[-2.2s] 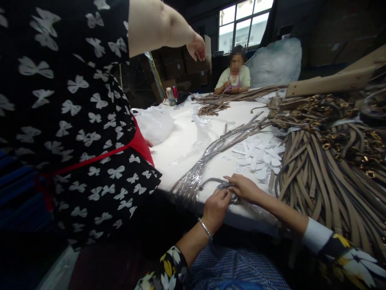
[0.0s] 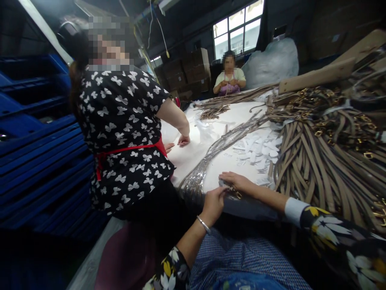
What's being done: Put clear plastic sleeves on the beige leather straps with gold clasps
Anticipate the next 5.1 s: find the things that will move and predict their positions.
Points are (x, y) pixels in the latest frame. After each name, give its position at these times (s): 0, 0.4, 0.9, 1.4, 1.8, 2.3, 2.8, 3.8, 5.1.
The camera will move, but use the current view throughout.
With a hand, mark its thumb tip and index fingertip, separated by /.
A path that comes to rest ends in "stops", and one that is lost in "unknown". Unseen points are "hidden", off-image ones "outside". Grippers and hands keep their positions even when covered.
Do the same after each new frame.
coiled beige strap in clear plastic sleeve: (231, 191) (230, 190) (231, 188) (228, 184) (229, 183) (230, 186) (230, 185) (229, 184) (228, 176)
small white paper strip: hidden hidden hidden hidden hidden hidden (241, 149) (233, 168) (232, 186)
left hand: (224, 191)/(229, 188) (229, 193)/(231, 192) (229, 193)/(232, 187) (229, 192)/(232, 184) (230, 192)/(232, 187) (230, 194)/(231, 191) (229, 194)/(231, 189) (229, 193)/(232, 188) (228, 182)/(228, 177)
right hand: (225, 188)/(218, 178) (225, 189)/(217, 178) (229, 181)/(219, 167) (234, 199)/(230, 185) (235, 190)/(229, 187) (248, 165)/(243, 165) (241, 152)/(240, 152) (238, 175)/(239, 175) (228, 183)/(224, 182)

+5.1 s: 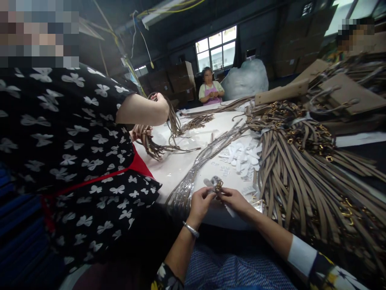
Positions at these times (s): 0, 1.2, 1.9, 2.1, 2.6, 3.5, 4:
small white paper strip: (221, 198) (226, 205) (219, 192) (219, 192) (217, 191) stops
right hand: (217, 195)/(213, 194) (225, 202)/(225, 198) (219, 191)/(221, 195) (219, 192)/(222, 196) (216, 191)/(221, 196) (218, 191)/(221, 196) (216, 188)/(217, 188)

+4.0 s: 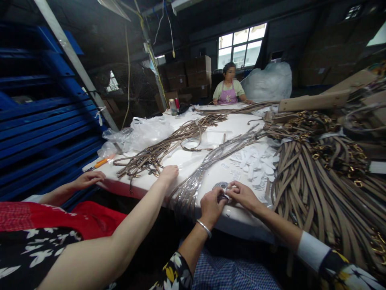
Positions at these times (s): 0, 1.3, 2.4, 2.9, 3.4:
coiled beige strap in clear plastic sleeve: (222, 192) (220, 189) (234, 188) outside hidden
left hand: (226, 201)/(224, 194) (224, 192)/(226, 193) (232, 188)/(228, 189) (275, 198)/(270, 196) (227, 186)/(225, 181)
right hand: (225, 191)/(226, 192) (223, 182)/(223, 185) (240, 203)/(240, 194) outside (275, 183)/(268, 182)

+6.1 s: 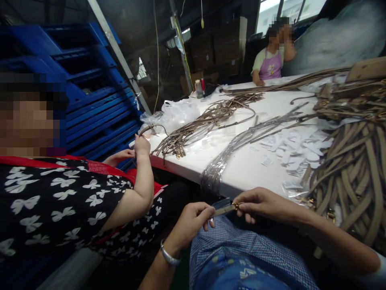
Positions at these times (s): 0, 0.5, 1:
sleeved beige strap with gold clasp: (222, 209) (228, 215) (229, 220)
left hand: (214, 207)/(215, 221) (222, 214)/(223, 222) (216, 226)/(223, 214)
right hand: (239, 208)/(233, 210) (237, 207)/(226, 199) (228, 200)/(221, 219)

